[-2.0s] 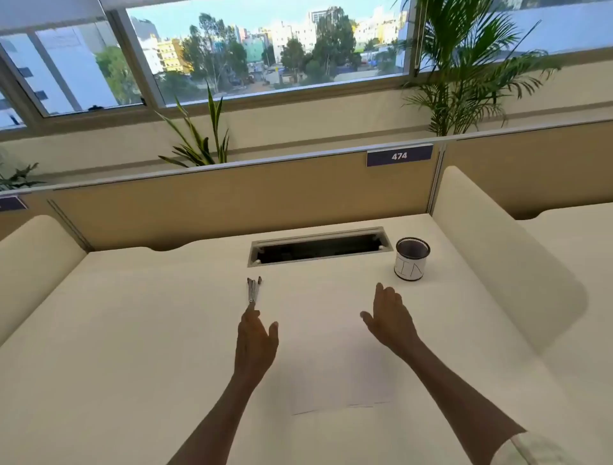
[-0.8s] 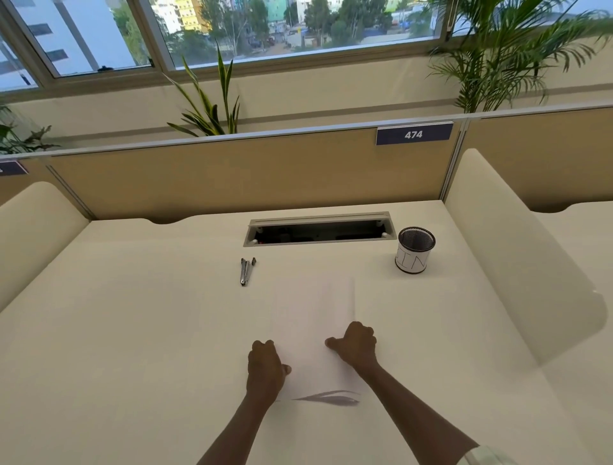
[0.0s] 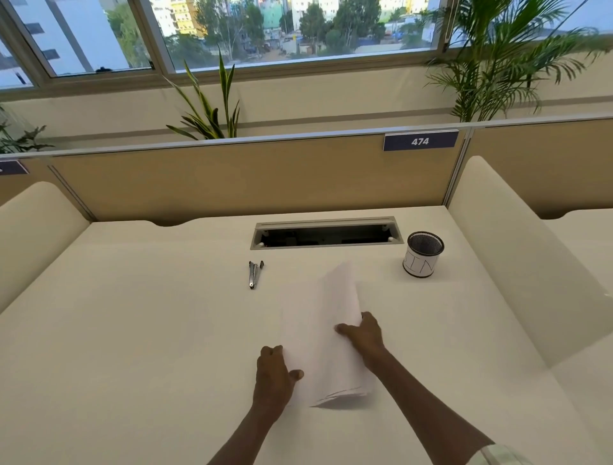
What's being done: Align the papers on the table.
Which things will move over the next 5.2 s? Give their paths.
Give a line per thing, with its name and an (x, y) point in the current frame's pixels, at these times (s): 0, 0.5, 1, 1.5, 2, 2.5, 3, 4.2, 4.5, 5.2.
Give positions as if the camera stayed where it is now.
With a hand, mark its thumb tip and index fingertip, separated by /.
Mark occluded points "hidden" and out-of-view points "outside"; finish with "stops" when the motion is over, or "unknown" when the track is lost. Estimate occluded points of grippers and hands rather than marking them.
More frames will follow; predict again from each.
stack of white papers: (324, 336) (306, 313) (309, 269) (311, 282) (306, 284) (306, 283) (299, 285) stops
left hand: (299, 372)/(281, 350) (284, 314)/(275, 313) (280, 280)/(280, 277) (285, 277)/(282, 274) (283, 274)/(278, 269) (280, 278)/(275, 274) (273, 277)/(267, 266) (270, 278)/(268, 273) (272, 279)/(269, 270) (274, 281)/(272, 273)
right hand: (335, 328)/(351, 321) (339, 318)/(339, 308) (343, 288)/(347, 275) (338, 282)/(348, 269) (337, 274)/(348, 260) (340, 274)/(348, 263) (336, 274)/(346, 258) (340, 271)/(350, 259) stops

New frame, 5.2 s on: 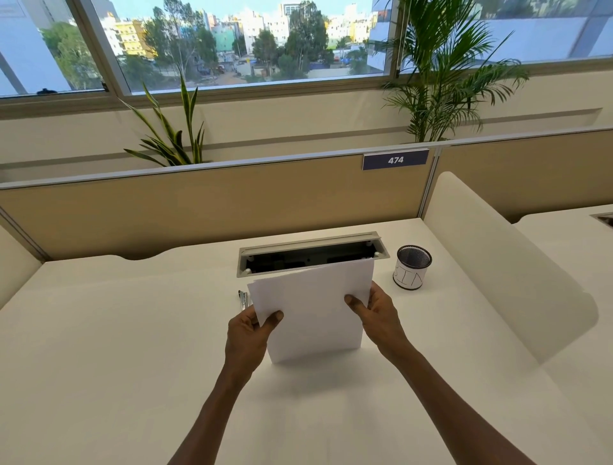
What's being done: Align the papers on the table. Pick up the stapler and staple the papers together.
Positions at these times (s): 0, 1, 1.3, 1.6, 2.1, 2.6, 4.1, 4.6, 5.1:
stack of white papers: (313, 313) (314, 312) (313, 313) (314, 312) (310, 329) (298, 331) (223, 347) (211, 334) (216, 336)
small metal stapler: (243, 299) (243, 299) (243, 299) (243, 299) (243, 299) (243, 299) (243, 299) (249, 298) (267, 269)
left hand: (281, 313)/(278, 304) (275, 315)/(269, 310) (275, 316)/(270, 313) (276, 317)/(271, 314) (265, 326)/(261, 317) (273, 267)/(269, 255) (194, 301)/(198, 298) (191, 288)/(192, 282) (200, 278)/(205, 280)
right hand: (348, 293)/(352, 280) (351, 294)/(351, 282) (348, 295)/(351, 280) (353, 289)/(351, 283) (343, 282)/(340, 284) (320, 289)/(320, 294) (235, 297)/(251, 283) (246, 299)/(254, 293) (257, 257)/(256, 262)

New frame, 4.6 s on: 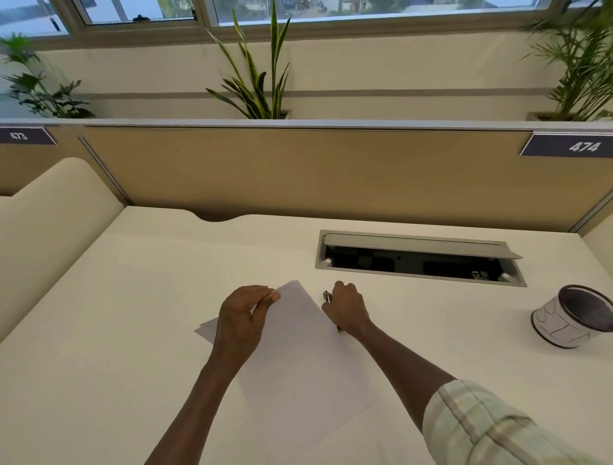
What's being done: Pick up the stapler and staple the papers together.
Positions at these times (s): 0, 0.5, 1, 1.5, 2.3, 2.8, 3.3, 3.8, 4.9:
stack of white papers: (292, 364) (300, 376) (316, 410) (323, 430) (354, 453) (356, 457) (354, 455) (348, 441) (246, 371)
small metal stapler: (329, 302) (373, 289) (391, 322) (408, 343) (428, 342) (439, 354) (430, 344) (412, 348) (316, 297)
left hand: (273, 296)/(275, 287) (289, 292)/(294, 293) (318, 308)/(322, 317) (333, 332)/(335, 328) (368, 341)/(370, 329) (372, 343)/(371, 329) (370, 340)/(370, 329) (350, 341)/(348, 329) (242, 323)/(252, 302)
right hand: (327, 304)/(336, 298) (363, 271)/(358, 275) (374, 343)/(375, 301) (394, 370)/(387, 312) (421, 367)/(413, 314) (426, 374)/(425, 323) (422, 364)/(415, 314) (404, 376)/(398, 321) (315, 302)/(326, 309)

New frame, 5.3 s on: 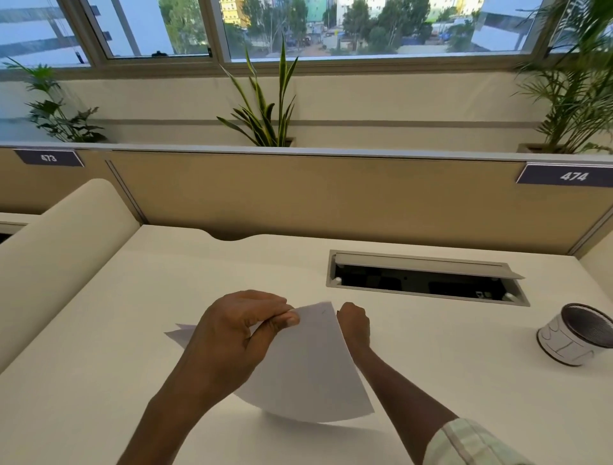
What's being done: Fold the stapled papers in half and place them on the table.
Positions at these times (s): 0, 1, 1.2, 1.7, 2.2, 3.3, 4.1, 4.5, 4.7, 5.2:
stack of white papers: (290, 364) (483, 447) outside outside outside outside outside (583, 312) (576, 296) (450, 382)
left hand: (293, 314)/(297, 309) (478, 294)/(472, 284) (557, 289)/(549, 284) outside outside outside outside/(602, 284) (590, 304)/(561, 271) (592, 315)/(568, 286) (401, 318)/(398, 297)
right hand: (335, 316)/(341, 325) (524, 338)/(504, 309) (605, 347)/(590, 313) outside outside outside (583, 327)/outside (480, 454)/(511, 320) (474, 420)/(467, 379) (497, 386)/(471, 340)

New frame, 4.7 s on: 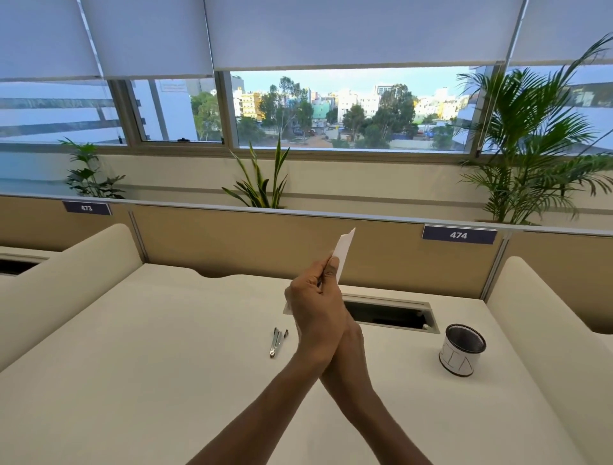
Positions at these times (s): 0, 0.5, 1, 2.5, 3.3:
stack of white papers: (340, 259) (308, 322) (281, 310) (239, 308) (247, 302)
left hand: (335, 261)/(336, 254) (289, 290)/(295, 284) (245, 309)/(251, 303) (215, 310)/(213, 306) (222, 302)/(216, 297)
right hand: (300, 321)/(305, 308) (314, 306)/(315, 293) (316, 283)/(310, 272) (264, 315)/(264, 313) (270, 308)/(273, 307)

